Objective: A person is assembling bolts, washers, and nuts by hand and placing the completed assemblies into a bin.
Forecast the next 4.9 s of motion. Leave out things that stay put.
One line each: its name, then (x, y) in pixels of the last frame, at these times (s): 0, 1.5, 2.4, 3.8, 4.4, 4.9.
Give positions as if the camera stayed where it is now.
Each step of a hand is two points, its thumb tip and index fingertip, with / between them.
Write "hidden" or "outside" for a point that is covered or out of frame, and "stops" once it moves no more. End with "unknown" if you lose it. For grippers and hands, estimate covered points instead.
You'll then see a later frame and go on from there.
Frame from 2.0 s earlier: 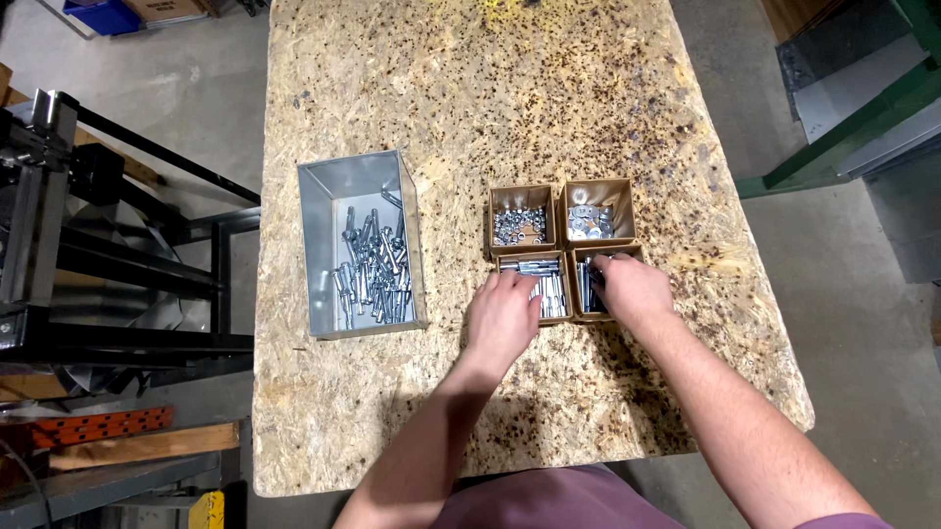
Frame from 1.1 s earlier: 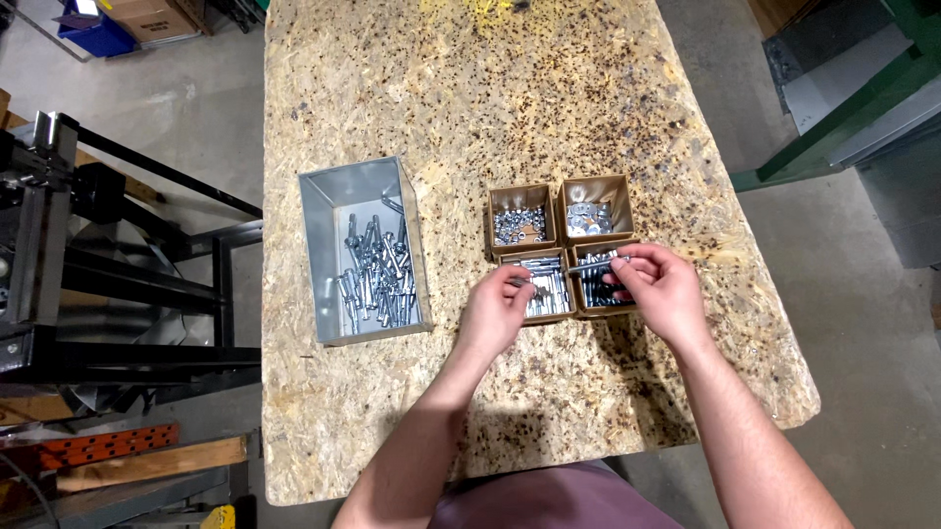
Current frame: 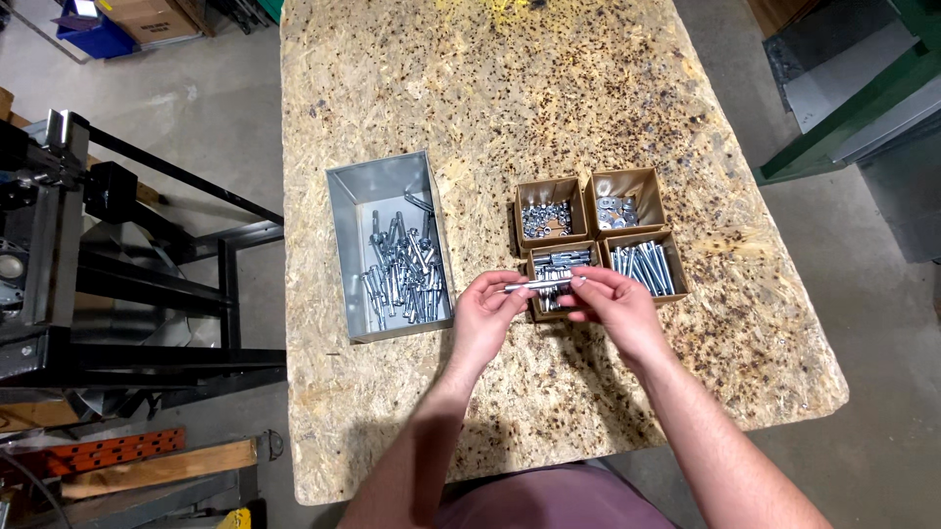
long silver bolt: (557, 282) (672, 272) (682, 275) (564, 297) (552, 311) (592, 305)
silver metal sleeve: (522, 287) (677, 276) (687, 278) (565, 297) (555, 314) (601, 310)
flat silver washer: hidden hidden hidden (547, 294) (543, 306) (573, 300)
left hand: (521, 293)/(513, 276) (597, 214)/(596, 222) (600, 213)/(600, 216) (550, 298)/(545, 287) (536, 319)/(536, 314) (554, 316)/(567, 308)
right hand: (579, 284)/(578, 272) (670, 263)/(663, 284) (686, 266)/(664, 283) (578, 304)/(566, 291) (560, 311)/(547, 298) (577, 308)/(573, 290)

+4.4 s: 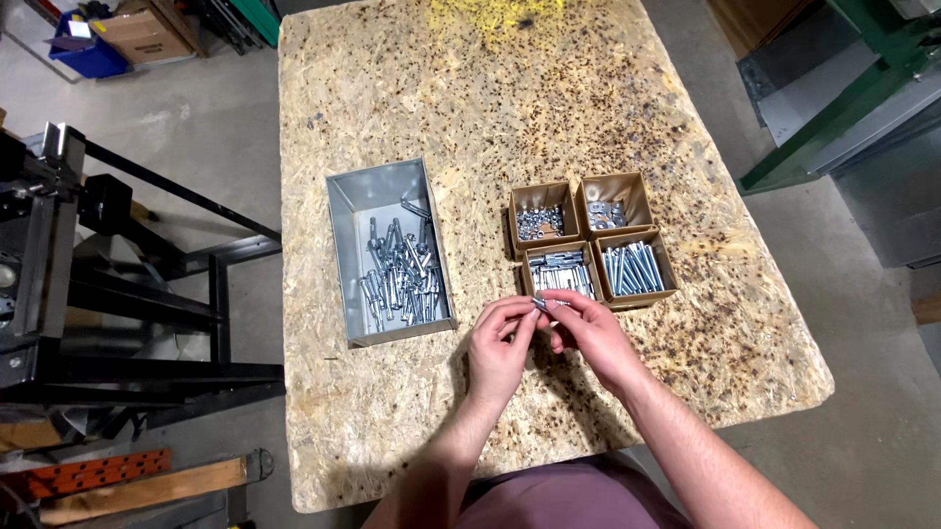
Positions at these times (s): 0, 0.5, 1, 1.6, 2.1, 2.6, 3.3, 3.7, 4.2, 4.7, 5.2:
long silver bolt: (545, 307) (584, 300) (596, 286) (605, 278) (608, 277) (599, 275) (571, 299) (571, 306) (572, 287) (585, 269) (585, 263)
silver metal sleeve: (548, 310) (593, 305) (603, 288) (612, 280) (615, 279) (605, 277) (576, 301) (575, 307) (580, 287) (590, 270) (589, 264)
flat silver washer: (537, 303) (566, 297) (578, 282) (588, 274) (592, 272) (583, 270) (555, 294) (553, 300) (557, 283) (567, 266) (568, 260)
small silver nut: hidden hidden hidden hidden hidden (548, 263) (544, 293) (545, 298) (549, 282) (561, 265) (561, 260)
left hand: (531, 315)/(531, 311) (548, 314)/(560, 305) (539, 225)/(540, 225) (530, 223)/(531, 229) (534, 226)/(535, 226) (551, 262)/(545, 258) (544, 298)/(536, 286) (543, 301)/(540, 297) (553, 290)/(545, 268) (558, 264)/(554, 267) (556, 260)/(551, 260)
right hand: (554, 307)/(541, 295) (570, 303)/(565, 287) (578, 286)/(573, 271) (590, 280)/(583, 267) (587, 280)/(582, 264) (581, 278)/(580, 258) (555, 305)/(557, 280) (556, 314)/(555, 290) (565, 304)/(561, 278) (579, 288)/(574, 264) (575, 278)/(571, 252)

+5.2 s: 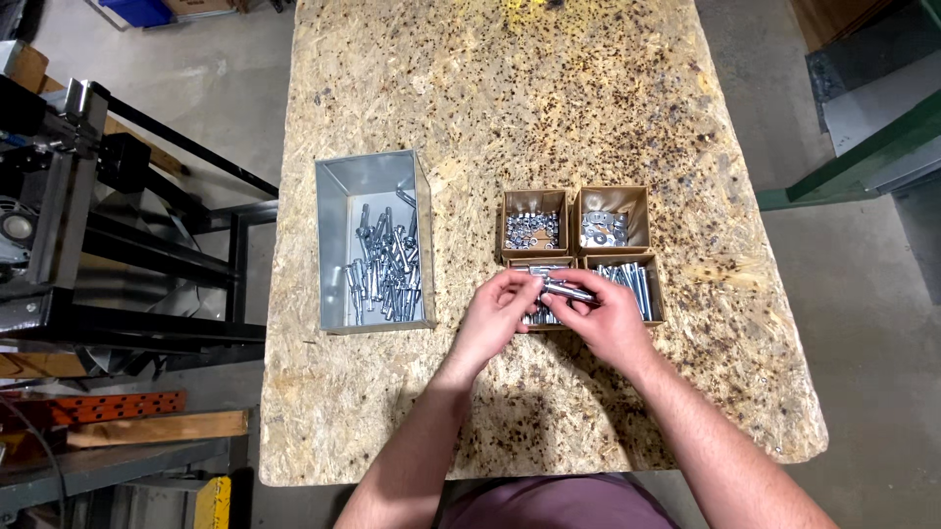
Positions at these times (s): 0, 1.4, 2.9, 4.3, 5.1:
long silver bolt: (566, 291) (533, 309) (556, 308) hidden hidden
silver metal sleeve: (570, 292) (538, 311) (561, 310) hidden hidden
flat silver washer: (548, 285) (515, 301) (537, 304) hidden hidden
small silver nut: (543, 284) (512, 298) (531, 303) hidden hidden
left hand: (535, 284)/(534, 281) (506, 313)/(506, 300) (525, 306)/(515, 295) (371, 252)/(363, 247) (357, 271)/(358, 272)
right hand: (553, 305)/(553, 277) (514, 317)/(517, 292) (539, 323)/(539, 294) (455, 348)/(454, 334) (604, 289)/(609, 280)

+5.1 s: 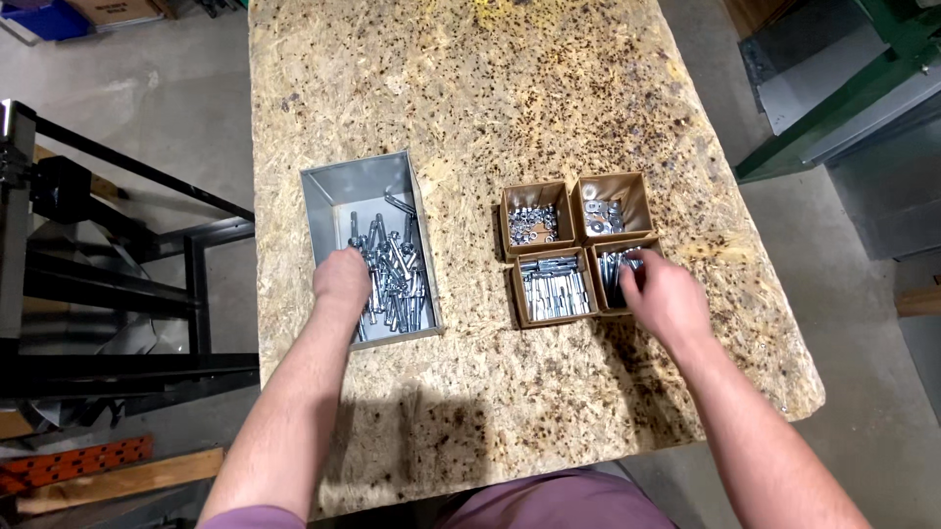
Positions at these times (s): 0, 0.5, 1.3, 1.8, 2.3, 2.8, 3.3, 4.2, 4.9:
long silver bolt: hidden hidden hidden (648, 275) (594, 292) (604, 290) (620, 280) (618, 277) (576, 299)
silver metal sleeve: hidden hidden hidden hidden hidden hidden hidden (543, 274) (521, 302)
left hand: (353, 282)/(354, 284) (479, 325)/(479, 311) (520, 357)/(521, 348) (539, 355)/(542, 347) (571, 321)/(565, 295) (593, 326)/(572, 308) (538, 298)/(528, 288) (552, 289)/(542, 283) (516, 304)/(517, 293)
right hand: (618, 274)/(620, 265) (652, 280)/(654, 288) (644, 281)/(663, 278) (640, 282)/(648, 280) (597, 305)/(597, 290) (612, 292)/(598, 280) (627, 282)/(610, 267) (630, 281)/(619, 267) (578, 307)/(567, 291)

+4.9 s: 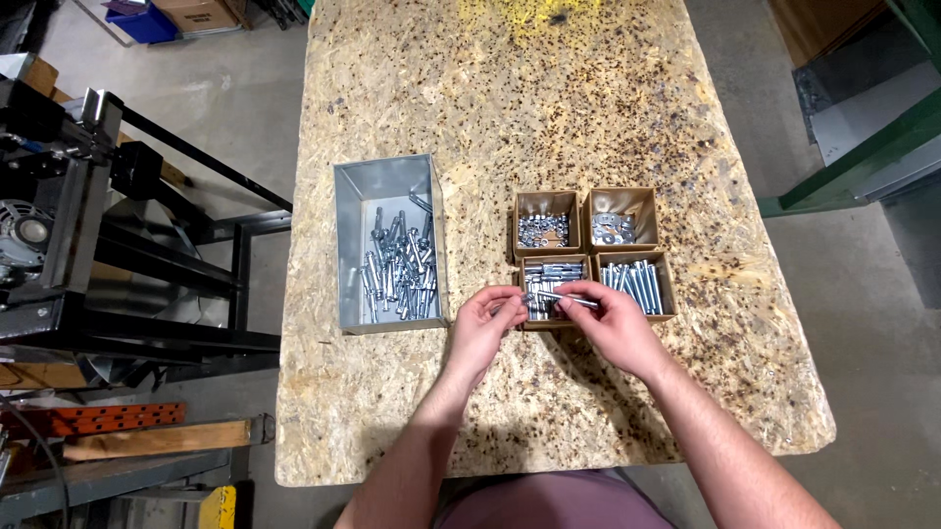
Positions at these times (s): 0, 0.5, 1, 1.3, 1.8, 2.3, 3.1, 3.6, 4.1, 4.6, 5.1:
long silver bolt: (566, 298) (551, 308) (555, 327) (581, 320) (626, 299) (654, 265) (678, 249) (662, 255) (594, 273) (574, 297) (588, 278)
silver metal sleeve: (518, 298) (505, 304) (552, 327) (581, 321) (631, 302) (658, 268) (682, 252) (671, 261) (602, 278) (578, 298) (594, 279)
flat silver washer: hidden hidden hidden hidden hidden hidden hidden (622, 222) (571, 270) (561, 293) (576, 275)
left hand: (512, 300)/(515, 290) (520, 309)/(509, 287) (570, 344)/(554, 320) (579, 356)/(571, 311) (576, 280)/(568, 250) (618, 234)/(620, 233) (611, 240)/(606, 240) (625, 225)/(622, 221) (572, 277)/(566, 273) (556, 305)/(556, 297) (540, 241)/(543, 230)
right hand: (567, 305)/(559, 290) (551, 322)/(541, 301) (567, 302)/(548, 317) (574, 322)/(561, 312) (636, 303)/(629, 294) (665, 271)/(657, 258) (682, 251)/(676, 241) (656, 255)/(654, 242) (585, 279)/(587, 259) (560, 309)/(561, 281) (573, 294)/(573, 271)

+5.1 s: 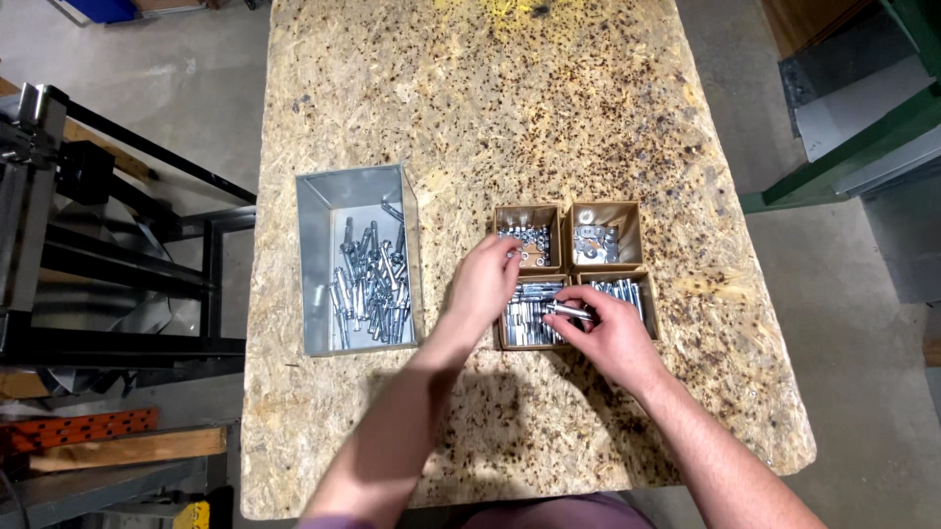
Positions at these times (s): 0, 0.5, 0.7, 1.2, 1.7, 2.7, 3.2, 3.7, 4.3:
long silver bolt: (568, 310) (581, 303) (585, 302) (584, 310) (589, 324) (592, 326) (600, 329) (585, 311) (541, 328)
silver metal sleeve: (573, 312) (587, 304) (591, 304) (590, 312) (595, 327) (598, 329) (607, 333) (592, 313) (547, 330)
flat silver washer: (554, 307) (567, 298) (571, 297) (570, 305) (575, 319) (578, 321) (587, 324) (569, 305) (526, 323)
small silver nut: hidden hidden hidden hidden hidden hidden hidden (528, 297) (518, 319)
left hand: (518, 262)/(522, 250) (522, 242)/(522, 252) (515, 246)/(516, 255) (520, 262)/(517, 261) (520, 256)/(528, 250) (542, 246)/(530, 250) (536, 252)/(522, 251) (529, 306)/(527, 288) (512, 325)/(514, 314)
right hand: (551, 328)/(552, 302) (563, 316)/(566, 291) (568, 314)/(572, 289) (565, 324)/(570, 300) (571, 340)/(575, 317) (575, 338)/(576, 313) (584, 348)/(582, 324) (566, 327)/(569, 300) (529, 339)/(529, 312)

